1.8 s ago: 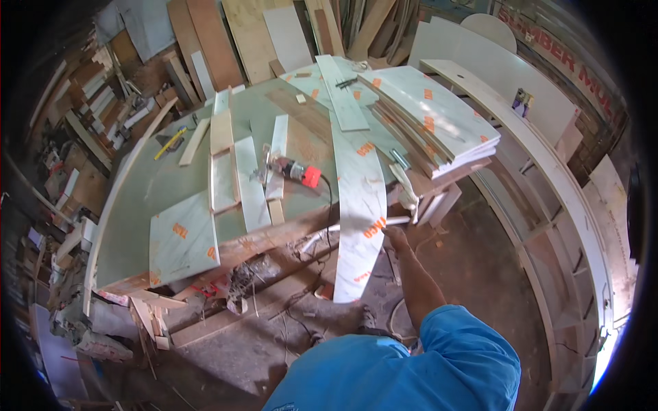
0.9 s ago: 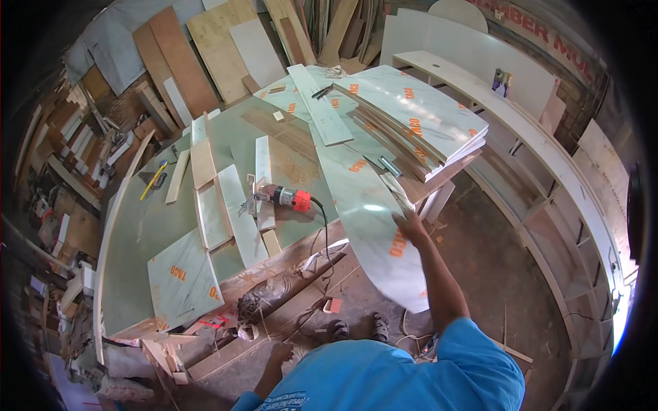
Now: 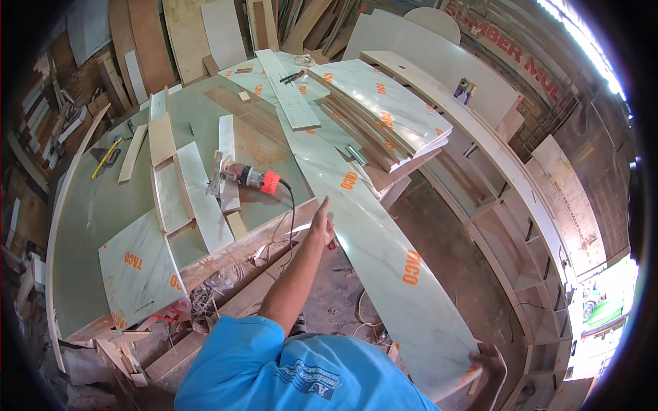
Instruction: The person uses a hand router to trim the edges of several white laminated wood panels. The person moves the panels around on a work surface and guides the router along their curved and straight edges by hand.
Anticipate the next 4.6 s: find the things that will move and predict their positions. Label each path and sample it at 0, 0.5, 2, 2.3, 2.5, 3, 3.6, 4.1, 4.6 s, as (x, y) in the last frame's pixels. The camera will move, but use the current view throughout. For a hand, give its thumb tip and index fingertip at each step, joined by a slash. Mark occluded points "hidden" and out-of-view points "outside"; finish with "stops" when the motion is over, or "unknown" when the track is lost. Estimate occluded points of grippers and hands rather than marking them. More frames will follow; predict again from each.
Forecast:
long marble-pattern laminate strip: (347, 195) (403, 242) (561, 180) (556, 147) (551, 136) (520, 133) (521, 159) (510, 145) (453, 100)
left hand: (328, 199)/(337, 207) (383, 237)/(381, 231) unknown
right hand: (471, 357)/(466, 351) (494, 393)/(494, 392) (558, 284)/(556, 288) (555, 270)/(554, 274) (554, 255)/(554, 259) (547, 244)/(549, 250) (568, 219)/(572, 221) (553, 192)/(557, 193) (521, 185)/(523, 183)

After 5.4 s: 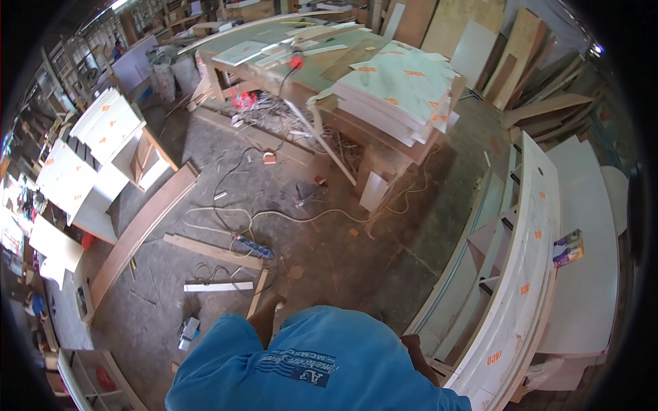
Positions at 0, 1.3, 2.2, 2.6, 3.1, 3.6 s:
red and silver hand router: (295, 58) (295, 58) (295, 58) (285, 60) (284, 63) (278, 71)
left hand: (284, 300)/(280, 306) (238, 251)/(234, 253) (193, 166)/(191, 164) (202, 154)/(199, 157) (200, 127)/(197, 130) (202, 117)/(199, 119)
right hand: (395, 340)/(401, 337) (297, 192)/(301, 195) (269, 63)/(266, 66) (288, 49)/(282, 59) (293, 59)/(288, 56) (279, 63)/(277, 65)

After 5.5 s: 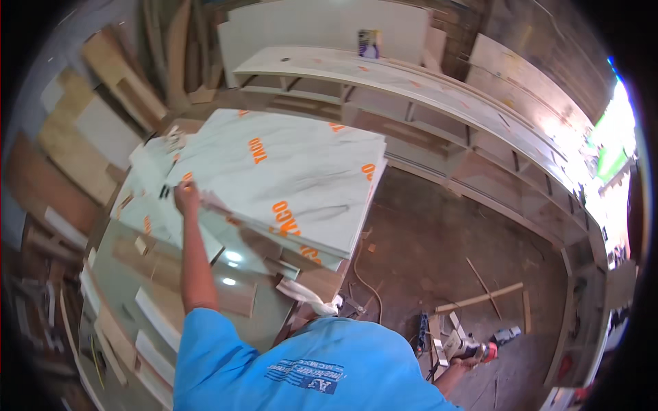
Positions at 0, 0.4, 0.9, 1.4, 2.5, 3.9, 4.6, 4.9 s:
red and silver hand router: (473, 350) (476, 354) (461, 368) (461, 356) (478, 359) (475, 312) (474, 300) (495, 280)
wide marble-pattern laminated panel: (280, 173) (302, 184) (308, 186) (315, 183) (321, 169) (313, 174) stops
left hand: (218, 181)/(216, 186) (213, 159)/(202, 159) (210, 152)/(201, 157) (223, 149)/(214, 157) (409, 230)/(397, 201) (500, 283)/(498, 282) (491, 262)/(485, 260) (403, 170)/(394, 175)
right hand: (491, 353)/(488, 348) (489, 353)/(488, 349) (474, 368)/(473, 365) (471, 356)/(469, 354) (487, 355)/(483, 351) (454, 315)/(469, 292) (454, 308)/(463, 285) (487, 282)/(491, 266)

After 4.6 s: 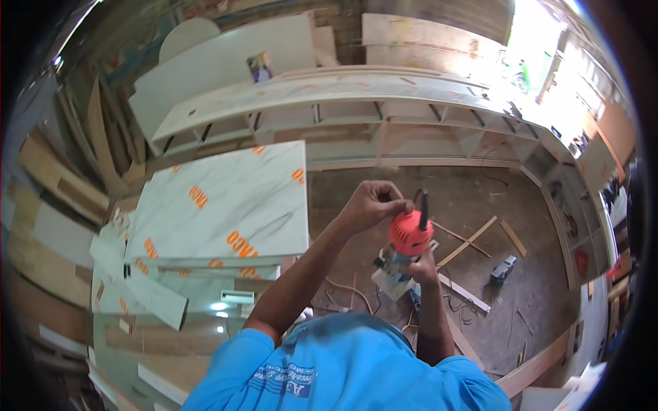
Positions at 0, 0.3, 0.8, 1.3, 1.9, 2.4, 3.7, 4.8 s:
red and silver hand router: (406, 250) (417, 220) (365, 156) (316, 156) (297, 164) (299, 168) stops
left hand: (404, 208)/(399, 209) (287, 169)/(283, 177) (245, 166)/(237, 165) (258, 158)/(245, 150) (260, 156)/(244, 151) stops
right hand: (396, 267)/(394, 243) (410, 227)/(408, 212) (355, 151)/(357, 146) (308, 155)/(311, 150) (288, 172)/(295, 158) (288, 179)/(297, 162) (287, 184)/(299, 163) (288, 185)/(297, 164)

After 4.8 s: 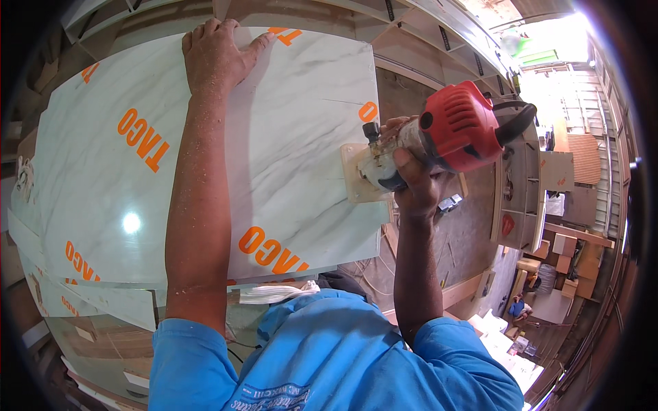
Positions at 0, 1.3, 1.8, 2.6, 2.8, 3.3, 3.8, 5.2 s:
red and silver hand router: (424, 142) (420, 102) (415, 70) (406, 60) (407, 57) (407, 58) (417, 98) (423, 128)
right hand: (394, 160)/(412, 119) (396, 109)/(406, 85) (394, 71)/(407, 53) (387, 60)/(399, 43) (384, 58)/(402, 43) (384, 53)/(403, 43) (387, 98)/(411, 80) (390, 128)/(411, 104)

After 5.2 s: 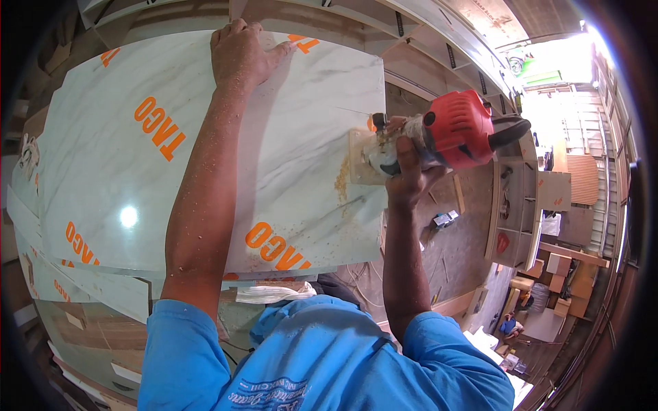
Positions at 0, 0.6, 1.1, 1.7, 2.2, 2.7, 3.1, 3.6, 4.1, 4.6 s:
red and silver hand router: (427, 141) (423, 100) (422, 87) (421, 87) (426, 138) (429, 156) (430, 170) (429, 174) (428, 134) (425, 107)
right hand: (397, 139)/(417, 118) (405, 94)/(422, 82) (402, 78)/(420, 67) (401, 77)/(423, 65) (399, 136)/(417, 118) (408, 156)/(412, 140) (405, 172)/(419, 144) (404, 178)/(422, 145) (409, 131)/(413, 113) (409, 103)/(420, 89)

